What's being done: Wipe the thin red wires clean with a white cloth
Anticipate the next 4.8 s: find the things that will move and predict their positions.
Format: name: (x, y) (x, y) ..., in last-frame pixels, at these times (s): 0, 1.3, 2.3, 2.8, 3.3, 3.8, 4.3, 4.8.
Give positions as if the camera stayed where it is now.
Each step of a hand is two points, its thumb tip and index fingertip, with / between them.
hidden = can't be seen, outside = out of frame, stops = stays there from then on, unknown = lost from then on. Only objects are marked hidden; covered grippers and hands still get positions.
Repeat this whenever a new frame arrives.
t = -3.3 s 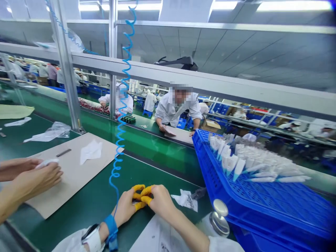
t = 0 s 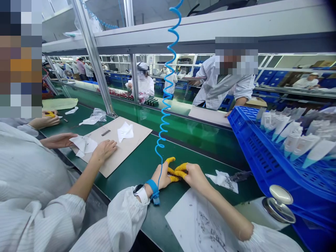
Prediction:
left hand: (178, 178)/(174, 159) (195, 216)/(198, 214) (186, 199)/(188, 199) (232, 237)/(230, 235) (192, 218)/(192, 214) (185, 220)/(182, 203) (163, 184)/(163, 177) (175, 178)/(174, 173)
right hand: (178, 172)/(172, 172) (222, 207)/(218, 203) (227, 215)/(223, 210) (224, 219)/(220, 209) (220, 225)/(217, 223) (214, 214)/(215, 213) (188, 180)/(183, 174) (175, 173)/(171, 172)

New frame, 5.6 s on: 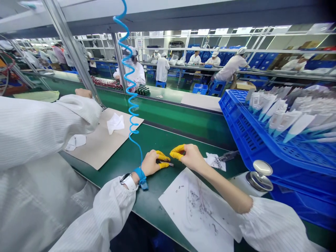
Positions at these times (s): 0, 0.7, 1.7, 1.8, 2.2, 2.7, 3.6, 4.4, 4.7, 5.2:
left hand: (169, 164)/(170, 160) (156, 189)/(156, 191) (182, 193)/(182, 195) (177, 192)/(178, 192) (174, 189)/(175, 187) (171, 187)/(174, 182) (166, 163)/(167, 160) (164, 166)/(165, 157) (161, 167)/(162, 158) (160, 166)/(162, 157)
right hand: (174, 154)/(169, 154) (197, 174)/(197, 171) (208, 187)/(210, 188) (206, 194)/(205, 195) (205, 191)/(203, 189) (202, 174)/(193, 170) (169, 156)/(163, 157) (178, 154)/(176, 151) (199, 171)/(196, 168) (200, 187)/(200, 183)

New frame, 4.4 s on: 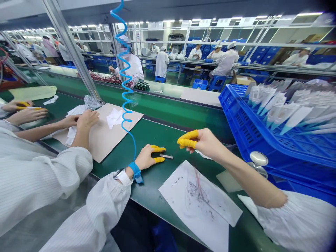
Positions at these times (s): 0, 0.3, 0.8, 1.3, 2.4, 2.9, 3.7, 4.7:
left hand: (164, 159)/(166, 150) (161, 159)/(163, 151) (161, 159)/(162, 151) (161, 159)/(162, 151) (162, 158)/(163, 151) (178, 160)/(179, 157) (170, 157)/(171, 155) (159, 160)/(160, 160)
right hand: (178, 146)/(176, 143) (199, 160)/(196, 158) (199, 177)/(199, 174) (171, 158)/(167, 152) (172, 144)/(168, 142) (178, 147)/(172, 146) (184, 143)/(186, 144) unknown

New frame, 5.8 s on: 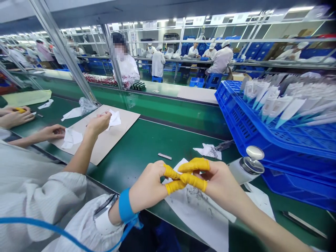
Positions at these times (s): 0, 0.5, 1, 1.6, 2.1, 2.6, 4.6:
single thin red wire: (198, 139) (200, 149) (196, 173) hidden hidden hidden hidden
left hand: (185, 185)/(183, 188) (181, 183)/(182, 181) (161, 176)/(163, 175) (158, 164)/(158, 163) unknown
right hand: (179, 177)/(177, 173) (195, 168)/(194, 168) (206, 181)/(200, 184) (221, 191)/(216, 190) (226, 196)/(218, 194) (225, 195)/(215, 191) (242, 213)/(232, 214)

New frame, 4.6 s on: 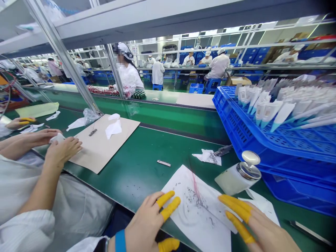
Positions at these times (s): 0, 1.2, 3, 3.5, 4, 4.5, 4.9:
white cloth: (264, 207) (264, 207) outside (197, 237) (208, 233) (209, 234) (205, 231)
bunch of thin red wires: (196, 185) (196, 185) (196, 185) (193, 185) (191, 180) (189, 176) (193, 172)
left hand: (177, 246)/(179, 201) (164, 236)/(167, 193) outside/(194, 244) (192, 251)/(195, 242) (197, 231)/(197, 235) (205, 238)/(201, 232) (202, 236)/(201, 229)
right hand: (240, 221)/(231, 223) (225, 213)/(212, 205) (219, 228)/(210, 225) (199, 187)/(204, 193) (191, 190)/(199, 190) (195, 187)/(195, 189) (200, 185)/(196, 186)

